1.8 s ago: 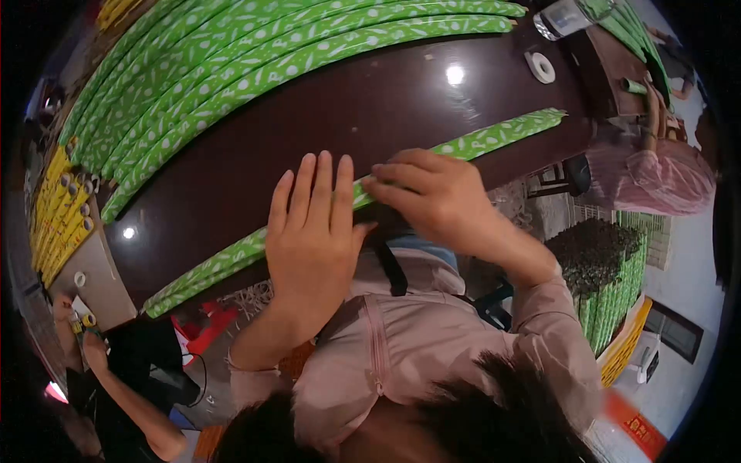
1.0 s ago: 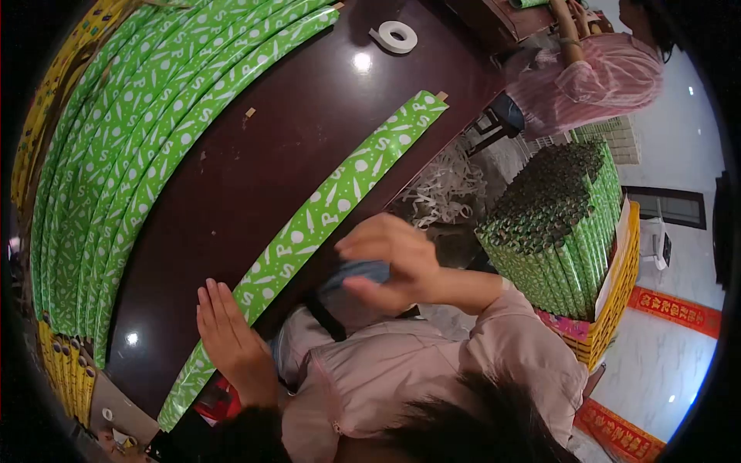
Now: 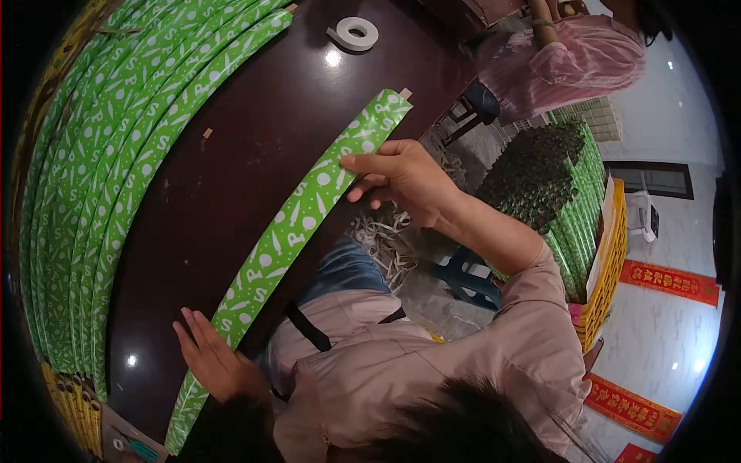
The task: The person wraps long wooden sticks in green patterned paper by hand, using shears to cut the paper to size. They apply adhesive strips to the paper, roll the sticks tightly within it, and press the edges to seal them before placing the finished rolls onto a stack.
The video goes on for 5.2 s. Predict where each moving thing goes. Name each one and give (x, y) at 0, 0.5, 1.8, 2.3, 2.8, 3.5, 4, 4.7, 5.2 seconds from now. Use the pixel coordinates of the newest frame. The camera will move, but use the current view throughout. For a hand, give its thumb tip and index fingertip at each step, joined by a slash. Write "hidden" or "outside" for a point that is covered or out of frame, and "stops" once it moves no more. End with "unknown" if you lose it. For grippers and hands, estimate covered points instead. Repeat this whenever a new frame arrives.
green paper-wrapped wooden stick: (248, 292) (251, 289) (268, 269) (272, 267) (271, 266) (266, 275) (274, 261) (273, 261) (269, 256)
left hand: (210, 338)/(192, 310) (210, 333)/(195, 306) (230, 336)/(192, 311) (243, 343)/(191, 316) (249, 346)/(193, 315) (210, 334)/(192, 316) (244, 341)/(193, 315) (245, 340)/(192, 314) (210, 335)/(196, 313)
right hand: (347, 158)/(339, 166) (390, 171)/(359, 173) (393, 121)/(378, 129) (422, 138)/(392, 137) (395, 136)/(385, 142) (445, 126)/(437, 106) (425, 113)/(416, 102) (426, 120)/(412, 109) (409, 112)/(415, 116)

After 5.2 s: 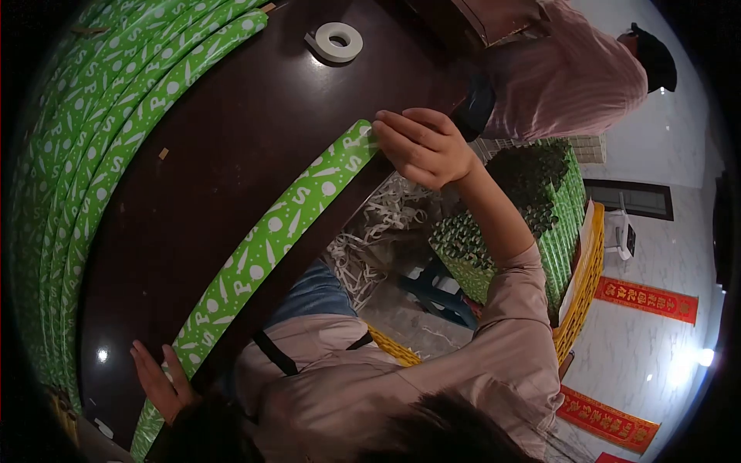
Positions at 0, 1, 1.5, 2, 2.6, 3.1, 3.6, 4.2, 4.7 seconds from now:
green paper-wrapped wooden stick: (227, 296) (219, 293) (216, 296) (214, 297) (194, 323) (189, 331) (192, 323) (195, 320) (199, 314)
left hand: (174, 362)/(158, 341) (182, 365)/(175, 338) stops
right hand: (387, 139)/(394, 145) (414, 109)/(393, 95) (333, 201)/(272, 212) (324, 202)/(280, 246) (287, 249)/(242, 294) (258, 260)/(220, 318) (301, 277)/(240, 313) (304, 275)/(255, 297) (264, 261)/(227, 248)

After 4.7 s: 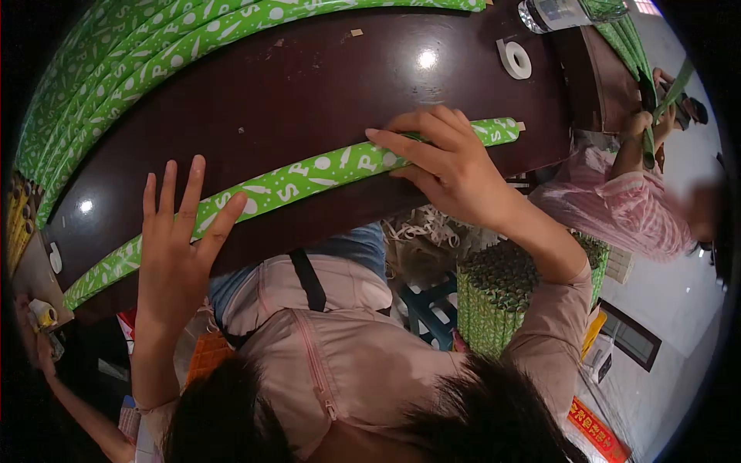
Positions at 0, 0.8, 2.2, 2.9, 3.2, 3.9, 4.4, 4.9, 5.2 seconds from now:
green paper-wrapped wooden stick: (289, 183) (308, 175) (270, 185) (273, 186) (280, 183) (282, 182) stops
loosely rolled green paper with white underside: hidden hidden (243, 109) (255, 74) (258, 58) (270, 58) (265, 67) (262, 57) (260, 52)
left hand: (208, 225)/(234, 194) (193, 222)/(228, 192) (193, 229)/(234, 188) (197, 227)/(235, 188) stops
right hand: (393, 174)/(378, 139) (442, 164)/(491, 122) (448, 149)/(465, 120) (258, 103)/(259, 92) (232, 101)/(234, 87) (236, 97)/(229, 78) (241, 84)/(226, 68) (232, 87)/(207, 70) (230, 79)/(204, 63)

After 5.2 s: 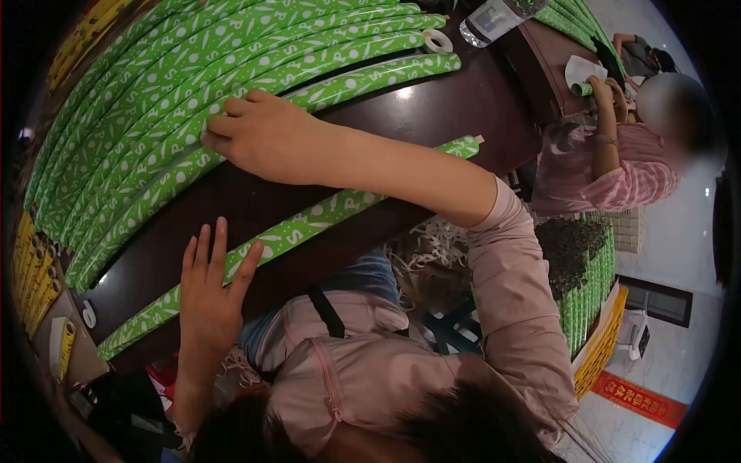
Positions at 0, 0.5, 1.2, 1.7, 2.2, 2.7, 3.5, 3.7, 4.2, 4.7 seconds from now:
green paper-wrapped wooden stick: (299, 228) (297, 228) (299, 228) (294, 230) (300, 225) (326, 215) (335, 209) (335, 208) (333, 207) (312, 215)
left hand: (233, 274)/(256, 242) (233, 274)/(256, 242) (228, 277)/(255, 240) (229, 274)/(255, 241) (224, 274)/(255, 241) (210, 283)/(254, 238) stops
right hand: (239, 153)/(215, 142) (245, 160)/(217, 142) (260, 168)/(225, 129) (458, 28)/(448, 21) (506, 114)/(495, 108) (491, 132)/(486, 131) (450, 150)/(480, 126) (457, 153)/(485, 124) (462, 146)/(482, 125) (523, 133)/(535, 125)

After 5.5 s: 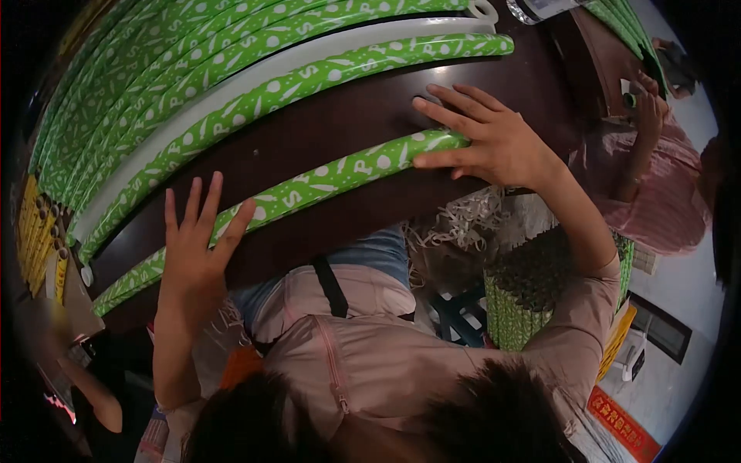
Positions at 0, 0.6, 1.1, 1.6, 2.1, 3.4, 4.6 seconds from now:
green paper-wrapped wooden stick: (301, 191) (270, 205) (263, 207) (268, 206) (272, 202) (212, 231) (189, 243)
left hand: (209, 244)/(246, 200) (229, 241)/(227, 185) (237, 243)/(214, 182) (234, 224)/(196, 174) (233, 222)/(196, 172) (179, 268)/(163, 234) (158, 279)/(148, 252)
right hand: (454, 182)/(413, 157) (354, 210)/(284, 183) (339, 201)/(275, 210) (383, 202)/(324, 207) (378, 205)/(320, 190) (287, 210)/(224, 193) (252, 217)/(191, 228)

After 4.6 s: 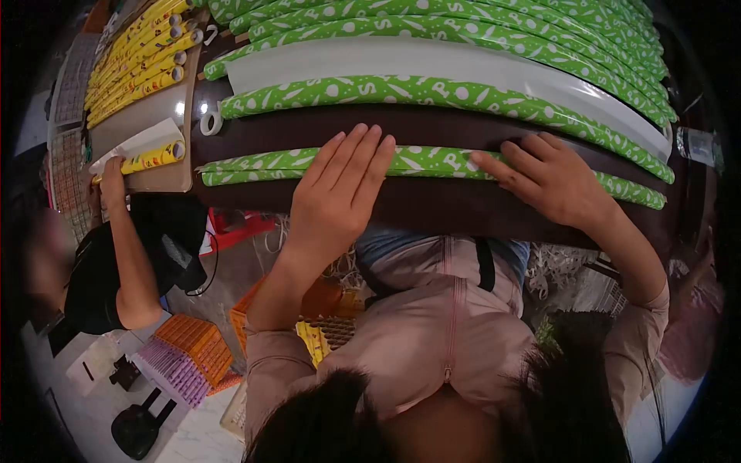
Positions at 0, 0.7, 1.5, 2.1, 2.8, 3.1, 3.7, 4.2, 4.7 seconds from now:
green paper-wrapped wooden stick: (452, 163) (388, 165) (382, 170) (394, 169) (402, 167) (403, 170) (419, 169) (417, 164) (442, 164)
left hand: (368, 174)/(386, 139) (299, 188)/(313, 150) (265, 195)/(245, 173) (248, 178)/(204, 150) (211, 180)/(189, 162) (372, 153)/(331, 107) (285, 159)/(246, 134) (297, 154)/(245, 132) (296, 154)/(244, 133)
right hand: (511, 180)/(473, 153) (453, 173)/(397, 146) (457, 179)/(399, 161) (453, 181)/(396, 161) (455, 181)/(398, 161) (447, 184)/(388, 151) (424, 191)/(364, 149) (428, 221)/(375, 176) (480, 254)/(497, 180)

